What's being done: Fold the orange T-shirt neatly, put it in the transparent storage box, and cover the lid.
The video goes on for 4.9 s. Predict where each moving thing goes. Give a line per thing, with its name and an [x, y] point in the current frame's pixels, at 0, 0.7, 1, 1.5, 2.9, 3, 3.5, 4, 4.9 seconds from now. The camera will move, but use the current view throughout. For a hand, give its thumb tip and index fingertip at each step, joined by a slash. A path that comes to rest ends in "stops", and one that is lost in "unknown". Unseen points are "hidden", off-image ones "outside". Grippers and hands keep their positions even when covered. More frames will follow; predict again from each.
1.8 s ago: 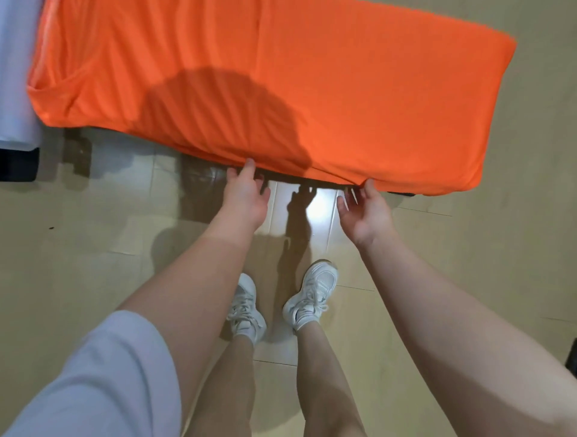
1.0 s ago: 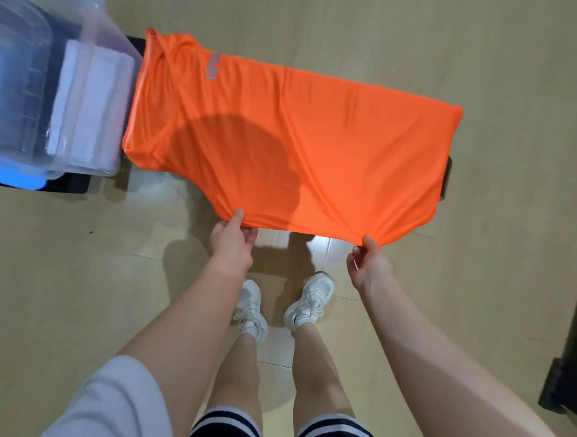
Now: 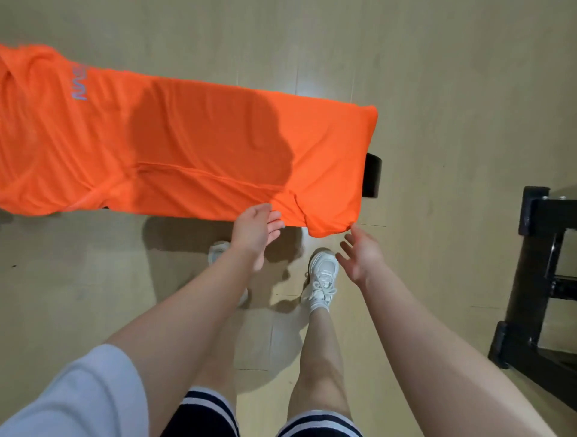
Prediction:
orange T-shirt: [185, 149] [209, 153] [209, 149] [203, 146] [182, 149] [179, 152] [144, 149] [153, 141] [181, 136]
left hand: [265, 210]/[273, 207] [292, 218]/[294, 196] [286, 203]/[285, 181] [270, 187]/[269, 170] [80, 211]/[63, 191] [61, 211]/[47, 211] [18, 216]/[10, 217] [27, 178]/[19, 171] [129, 49]/[145, 64]
right hand: [349, 224]/[344, 226] [341, 224]/[344, 225] [358, 194]/[358, 186] [335, 186]/[337, 189] [144, 213]/[151, 195] [152, 214]/[153, 192] [154, 220]/[134, 207] [138, 183]/[139, 168] [214, 66]/[213, 69]

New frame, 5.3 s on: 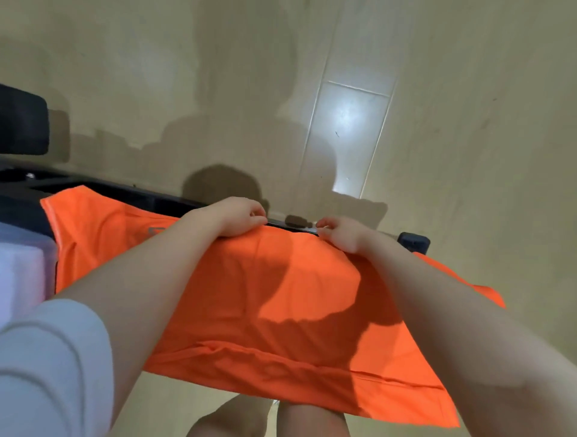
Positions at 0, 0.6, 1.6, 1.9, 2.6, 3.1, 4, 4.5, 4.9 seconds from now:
orange T-shirt: [275, 311] [266, 310] [249, 323] [273, 322] [305, 360] [281, 345] [307, 354] [327, 355] [328, 355]
left hand: [265, 218]/[264, 217] [247, 219]/[248, 216] [404, 303]/[385, 282] [416, 260]/[389, 264] [445, 362]/[466, 330] [431, 341]/[429, 315] [494, 344]/[468, 315] [492, 314]/[477, 309] [499, 335]/[495, 320]
right hand: [318, 229]/[316, 228] [341, 230]/[340, 224] [441, 264]/[431, 258] [415, 273]/[416, 280] [511, 371]/[487, 357] [483, 293]/[483, 284] [508, 298]/[490, 298] [493, 303]/[487, 303] [522, 302]/[520, 296]

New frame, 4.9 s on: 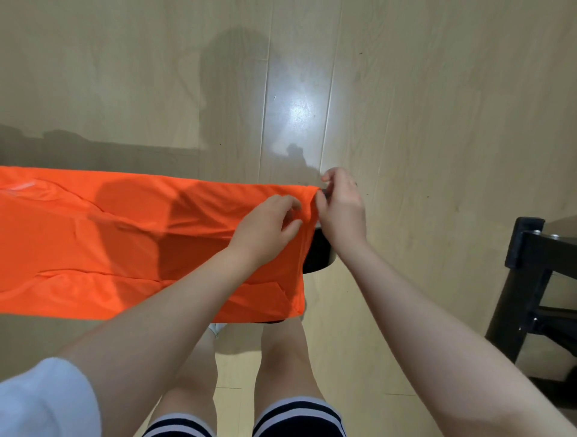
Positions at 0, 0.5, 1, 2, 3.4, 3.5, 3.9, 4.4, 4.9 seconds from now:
orange T-shirt: [122, 245] [103, 251] [100, 260] [30, 253] [41, 252] [32, 252] [64, 249] [77, 242] [79, 248]
left hand: [298, 219]/[299, 209] [213, 243]/[220, 229] [81, 237]/[93, 224] outside outside outside outside [81, 257]/[100, 252] [89, 244]/[95, 243]
right hand: [322, 192]/[322, 188] [281, 228]/[290, 239] [142, 243]/[150, 234] [37, 242]/[36, 236] [11, 209]/[22, 195] [25, 196]/[32, 179] [45, 168]/[66, 167] [170, 251]/[179, 244] [253, 257]/[244, 242]

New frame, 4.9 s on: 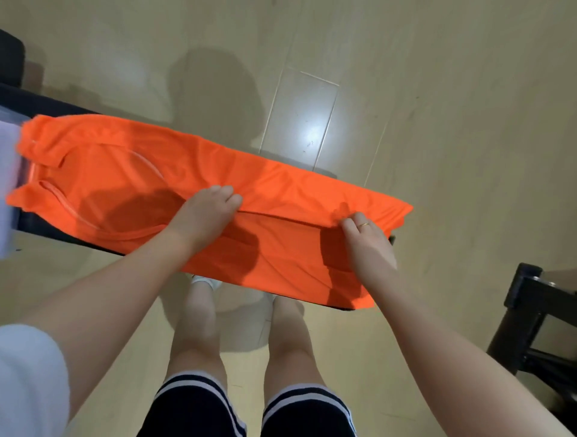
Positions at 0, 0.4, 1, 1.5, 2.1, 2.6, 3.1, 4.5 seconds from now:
orange T-shirt: [212, 212] [213, 215] [175, 232] [126, 223] [36, 242] [197, 242] [232, 232] [253, 232]
left hand: [220, 210]/[226, 210] [219, 236]/[226, 219] [35, 213]/[34, 218] [25, 198]/[9, 195] outside [131, 239]/[122, 238] [203, 243]/[196, 251] [328, 315]/[318, 301]
right hand: [352, 247]/[347, 233] [326, 251]/[326, 242] [70, 138]/[69, 123] [44, 146]/[46, 140] outside [152, 156]/[146, 155] [241, 176]/[243, 172] [377, 246]/[371, 238]

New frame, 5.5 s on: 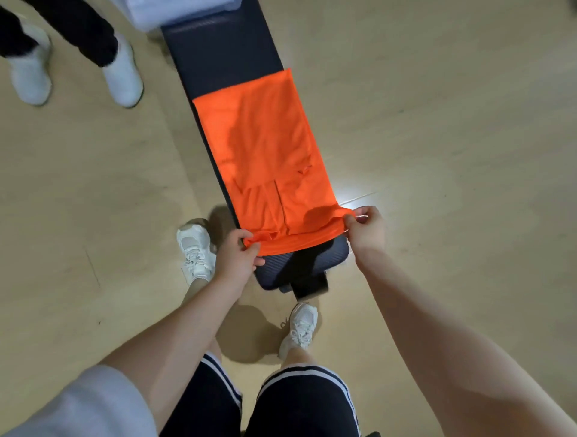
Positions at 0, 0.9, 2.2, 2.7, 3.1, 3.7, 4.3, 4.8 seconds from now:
orange T-shirt: [268, 167] [258, 139] [259, 145] [263, 164] [263, 138] [265, 145] [265, 131] outside
left hand: [256, 242]/[253, 237] [225, 35]/[215, 25] [239, 173]/[233, 190] [215, 171]/[203, 168] [214, 92]/[219, 102] [233, 129]/[234, 118] [232, 83]/[232, 84] outside
right hand: [346, 218]/[350, 215] [292, 84]/[289, 80] [310, 154]/[320, 156] [307, 173]/[316, 169] [312, 115]/[308, 124] [274, 142]/[286, 134] [287, 118]/[295, 125] outside

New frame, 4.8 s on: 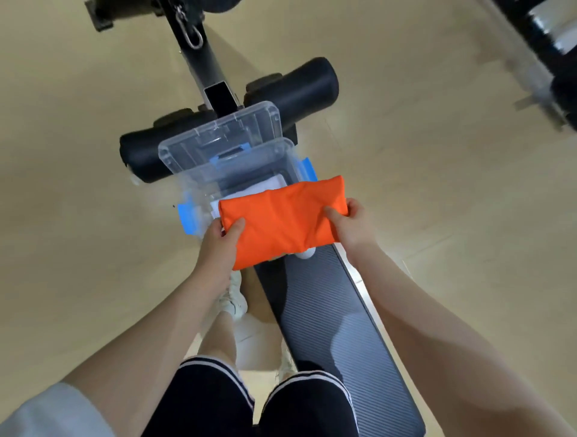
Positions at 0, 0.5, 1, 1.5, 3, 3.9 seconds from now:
orange T-shirt: [282, 222] [253, 202] stops
transparent box lid with blue handle: [222, 141] [222, 141] [236, 142] [239, 138] [249, 200] [254, 197]
left hand: [241, 216]/[243, 217] [209, 195]/[213, 193] [196, 127]/[200, 126] [222, 142]/[215, 133] [234, 222]/[255, 176] [191, 212]/[190, 220]
right hand: [323, 207]/[331, 205] [280, 172]/[284, 174] [227, 128]/[229, 127] [246, 116]/[247, 130] [301, 178]/[310, 175] [259, 204]/[251, 177]

